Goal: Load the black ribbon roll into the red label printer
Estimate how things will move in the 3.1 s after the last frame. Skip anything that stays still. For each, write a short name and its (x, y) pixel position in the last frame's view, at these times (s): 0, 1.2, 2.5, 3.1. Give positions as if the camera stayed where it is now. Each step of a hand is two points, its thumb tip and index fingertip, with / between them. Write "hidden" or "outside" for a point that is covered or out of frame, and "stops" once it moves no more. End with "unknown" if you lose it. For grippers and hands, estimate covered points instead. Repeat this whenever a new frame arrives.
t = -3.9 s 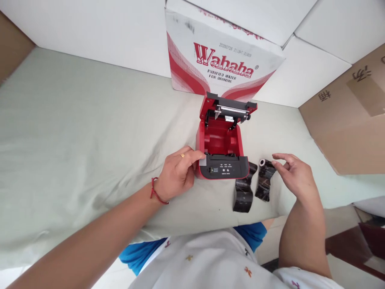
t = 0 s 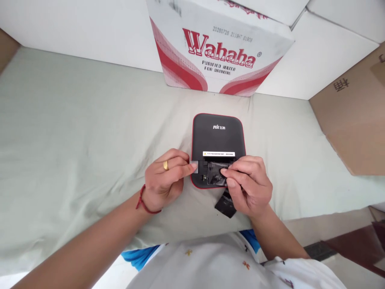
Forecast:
black ribbon roll: (226, 204) (226, 204) (265, 182) (219, 148)
black ribbon roll: (216, 173) (268, 148) hidden (243, 208)
left hand: (189, 165)/(197, 175) (180, 169)/(200, 166) (177, 168)/(197, 162) (193, 188)/(215, 184)
right hand: (232, 176)/(222, 175) (272, 159)/(267, 144) (264, 177)/(253, 163) (221, 136)/(213, 128)

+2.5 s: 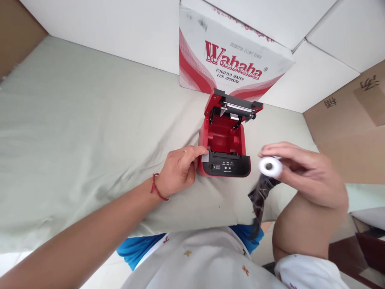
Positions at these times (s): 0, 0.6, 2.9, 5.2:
black ribbon roll: (268, 175) (223, 146) (227, 163) (217, 152)
left hand: (186, 161)/(207, 155) (205, 176)/(223, 175) (192, 154)/(205, 151) (201, 157)/(200, 127)
right hand: (268, 170)/(259, 157) (228, 135)/(219, 129) (259, 159)/(226, 158) (232, 135)/(230, 145)

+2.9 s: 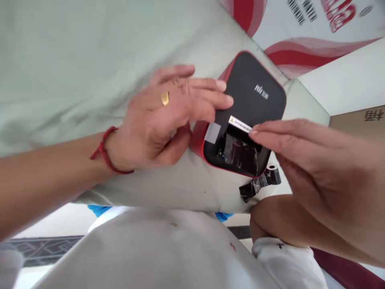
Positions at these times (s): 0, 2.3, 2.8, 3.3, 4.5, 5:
red label printer with black lid: (244, 116) (258, 119) stops
black ribbon roll: (239, 153) (224, 129) (224, 128) (262, 158) (247, 183) (247, 183)
black ribbon roll: (265, 179) (265, 179) (265, 179) (265, 179) (253, 140) (235, 124)
left hand: (191, 120)/(214, 123) (206, 131)/(218, 80) (209, 130)/(222, 82) (206, 128)/(220, 82) stops
right hand: (290, 165)/(242, 146) (257, 113)/(247, 126) (243, 123)/(237, 124) (269, 151)/(268, 143) (263, 144)/(249, 129) (248, 110)/(234, 94)

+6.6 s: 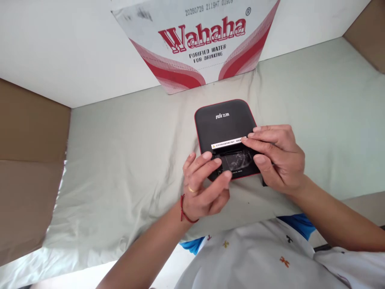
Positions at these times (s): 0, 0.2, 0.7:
left hand: (218, 181)/(229, 171) (199, 173)/(192, 148) (200, 164)/(200, 158)

